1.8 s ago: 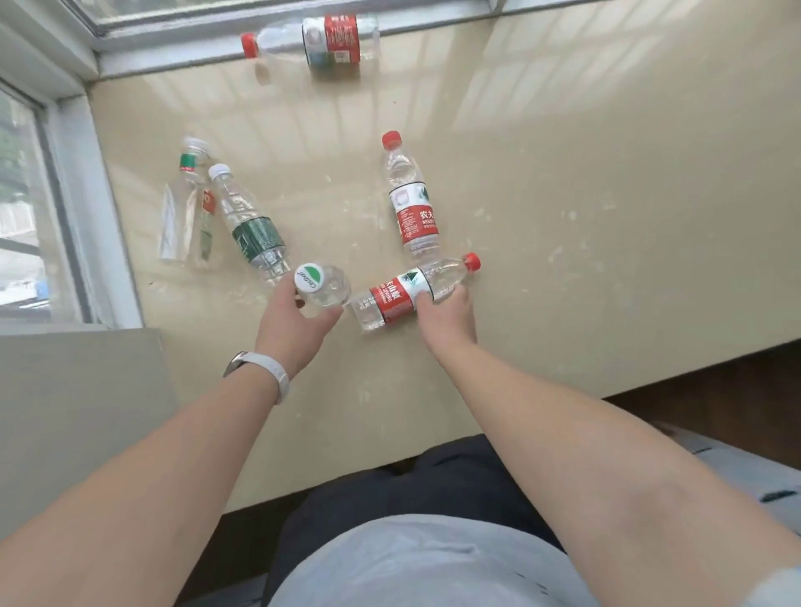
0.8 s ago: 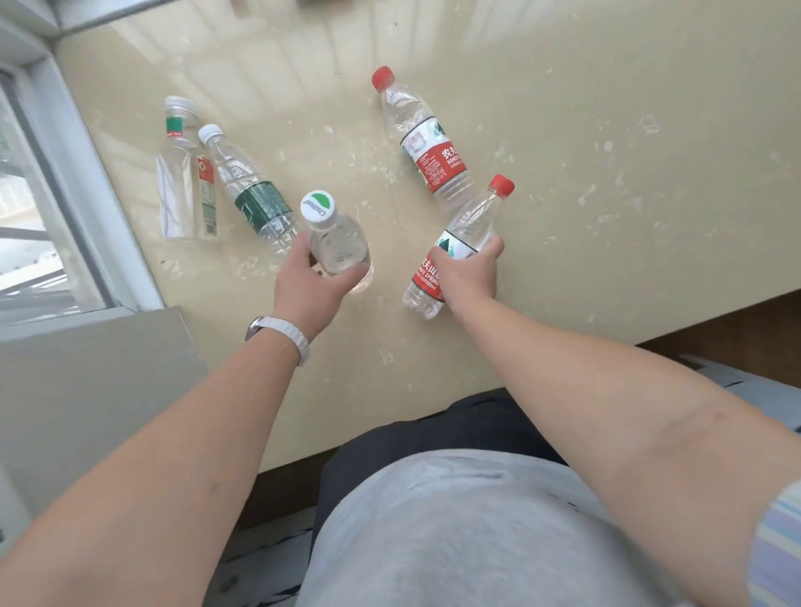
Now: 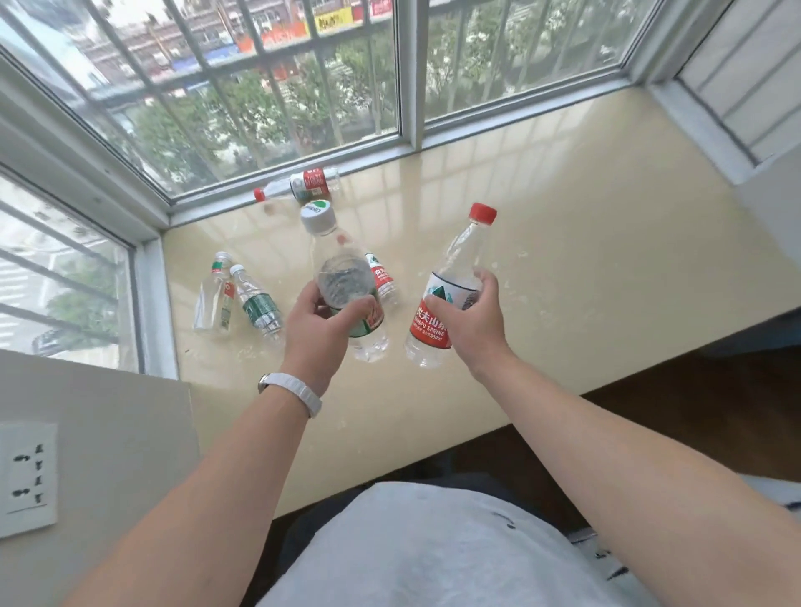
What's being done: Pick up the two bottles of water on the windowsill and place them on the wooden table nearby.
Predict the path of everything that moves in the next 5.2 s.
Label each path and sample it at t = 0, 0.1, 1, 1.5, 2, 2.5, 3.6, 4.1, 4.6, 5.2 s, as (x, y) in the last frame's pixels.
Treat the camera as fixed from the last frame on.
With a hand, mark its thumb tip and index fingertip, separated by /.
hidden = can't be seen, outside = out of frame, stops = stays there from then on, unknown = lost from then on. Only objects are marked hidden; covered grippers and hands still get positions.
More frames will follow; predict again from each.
green-label water bottle with white cap: (347, 285) (358, 286) (513, 363) outside outside outside outside outside outside outside
red-label water bottle with red cap: (448, 290) (463, 289) (710, 457) outside outside outside outside outside outside outside
left hand: (367, 301)/(353, 281) (380, 304)/(365, 280) (535, 395)/(516, 344) outside outside outside outside outside outside outside
right hand: (427, 299)/(469, 269) (439, 302)/(481, 267) (658, 461)/(758, 428) outside outside outside outside outside outside outside

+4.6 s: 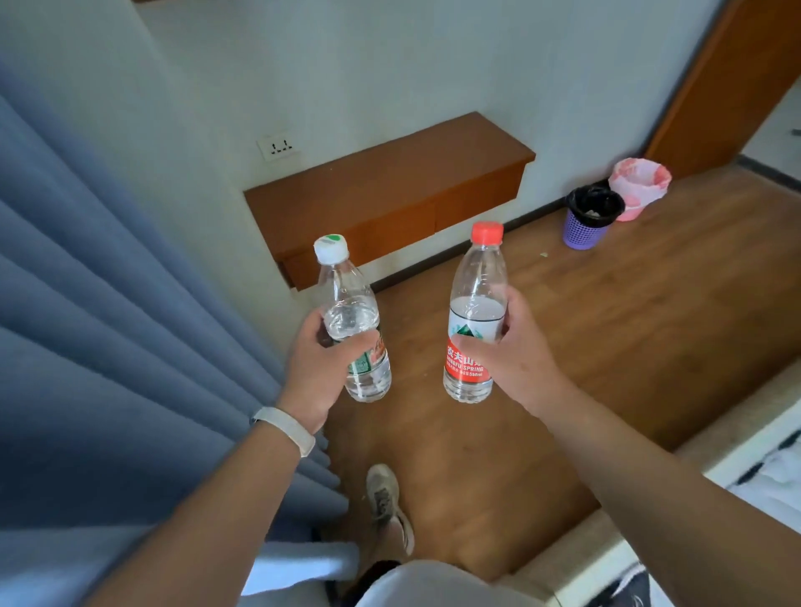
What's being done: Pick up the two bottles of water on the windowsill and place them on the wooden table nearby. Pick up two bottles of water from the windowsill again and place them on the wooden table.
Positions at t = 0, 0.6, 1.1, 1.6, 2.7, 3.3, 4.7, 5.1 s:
green-label water bottle with white cap: (354, 320) (309, 201) (290, 183) (312, 141) (274, 165) (277, 176) (284, 181) (284, 181)
red-label water bottle with red cap: (477, 315) (410, 200) (382, 174) (397, 125) (321, 139) (316, 154) stops
left hand: (376, 330)/(352, 304) (322, 205)/(312, 192) (301, 183)/(290, 173) (326, 137)/(310, 131) (290, 161)/(267, 158) (295, 168)/(271, 170) (322, 159)/(297, 161) (322, 166)/(299, 175)
right hand: (452, 343)/(479, 290) (388, 217)/(410, 183) (364, 187)/(382, 158) (384, 131)/(397, 108) (314, 143)/(318, 128) (315, 161)/(311, 144) (338, 127)/(324, 129) (332, 143)/(311, 147)

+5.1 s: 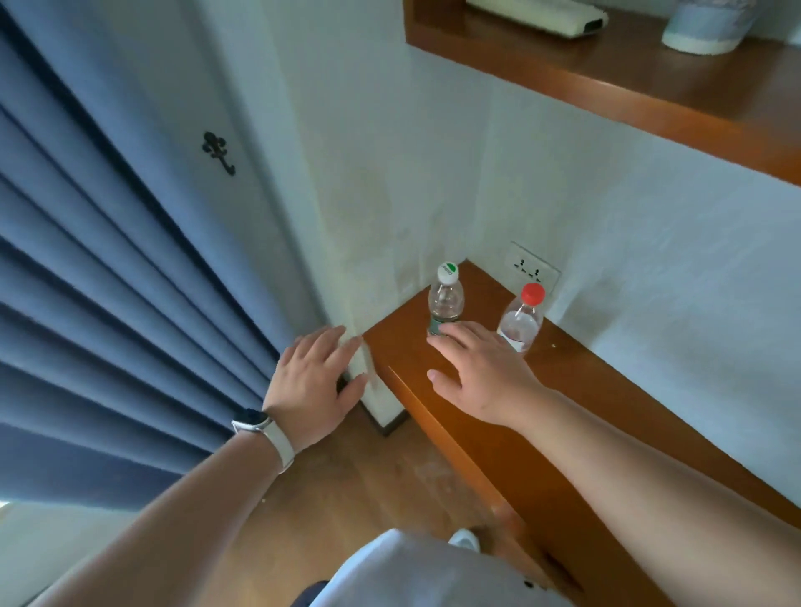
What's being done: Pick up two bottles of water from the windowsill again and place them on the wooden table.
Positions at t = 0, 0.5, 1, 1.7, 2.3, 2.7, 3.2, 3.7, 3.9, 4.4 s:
left hand: (365, 370)/(358, 340) (72, 504)/(76, 464) outside outside outside outside outside outside outside outside
right hand: (429, 366)/(428, 334) (147, 474)/(171, 428) outside outside outside outside outside outside outside outside

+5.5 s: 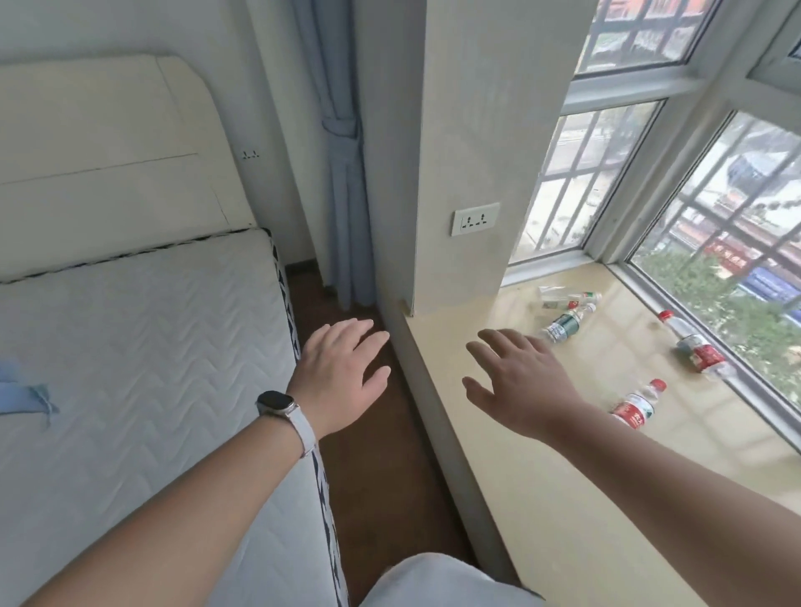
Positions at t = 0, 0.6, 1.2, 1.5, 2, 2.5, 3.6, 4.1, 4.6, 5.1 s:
square clear bottle with orange and white label: (563, 298) (563, 298) (563, 298) (563, 298) (563, 298) (574, 292) (595, 253) (644, 219) (699, 213) (721, 255)
green-label water bottle with white cap: (568, 323) (568, 323) (568, 323) (568, 323) (568, 323) (568, 323) (613, 289) (670, 271) (744, 284) (716, 361)
left hand: (379, 369)/(376, 340) (432, 271)/(430, 255) (554, 242)/(554, 234) (576, 250)/(577, 246) (557, 282)/(567, 277) (561, 302)/(561, 286) (582, 269)/(576, 258) (628, 243)/(626, 227) (665, 245)/(680, 213) (669, 274)/(704, 261)
right hand: (471, 382)/(483, 361) (500, 287)/(514, 282) (604, 275)/(613, 278) (616, 282)/(623, 290) (584, 300)/(596, 301) (568, 314)/(591, 327) (600, 282)/(622, 293) (648, 263)/(683, 274) (698, 279)/(754, 286) (677, 336)/(749, 371)

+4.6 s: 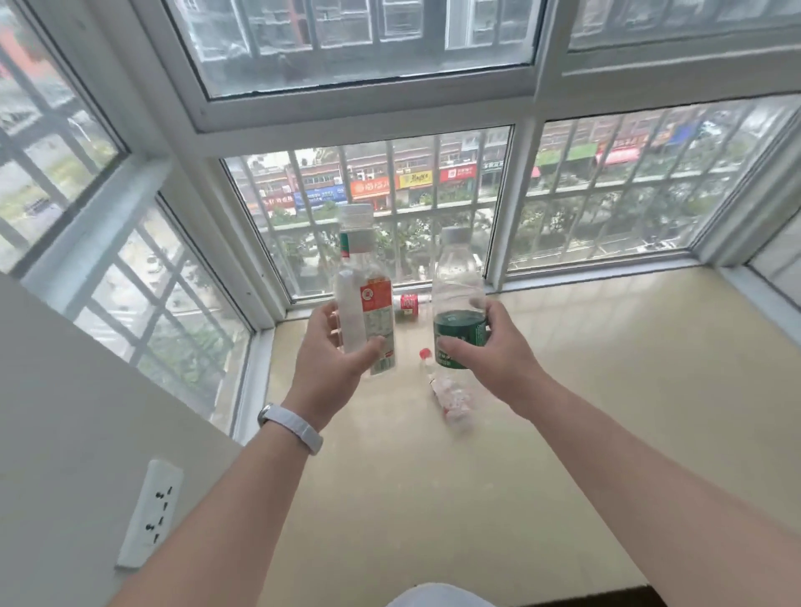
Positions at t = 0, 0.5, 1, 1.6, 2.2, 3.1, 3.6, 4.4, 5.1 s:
square clear bottle with orange and white label: (364, 294) (436, 315) (617, 355) outside outside outside outside hidden hidden
green-label water bottle with white cap: (459, 313) (540, 392) (735, 467) outside hidden hidden hidden hidden hidden
left hand: (382, 342)/(349, 305) (438, 376)/(422, 326) (625, 423)/(605, 365) outside outside outside outside unknown
right hand: (440, 343)/(463, 306) (510, 410)/(556, 372) (695, 480)/(761, 447) outside unknown

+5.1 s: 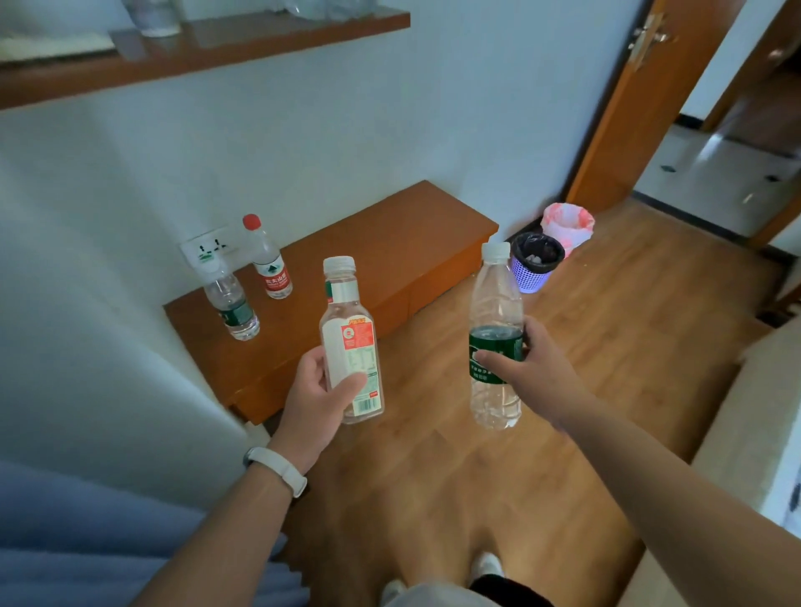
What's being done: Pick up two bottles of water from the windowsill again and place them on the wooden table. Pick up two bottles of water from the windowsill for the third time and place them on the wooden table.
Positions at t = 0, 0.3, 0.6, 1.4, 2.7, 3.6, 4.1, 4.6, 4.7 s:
square clear bottle with orange and white label: (352, 343) (355, 311) (388, 265) (458, 194) (417, 191) (417, 209) stops
green-label water bottle with white cap: (496, 338) (480, 305) (498, 255) (532, 204) (456, 168) (462, 181) stops
left hand: (365, 371)/(342, 346) (367, 336)/(346, 315) (400, 281)/(379, 266) (469, 208)/(450, 199) (432, 201)/(413, 194) (433, 213)/(409, 213) (434, 214)/(413, 211) (449, 223)/(427, 219) (455, 226)/(432, 222)
right hand: (477, 353)/(495, 322) (464, 320)/(478, 296) (485, 265)/(496, 248) (522, 209)/(530, 201) (456, 179)/(454, 165) (463, 195)/(460, 176) (476, 190)/(467, 181) (491, 186)/(478, 180) (493, 190)/(479, 185)

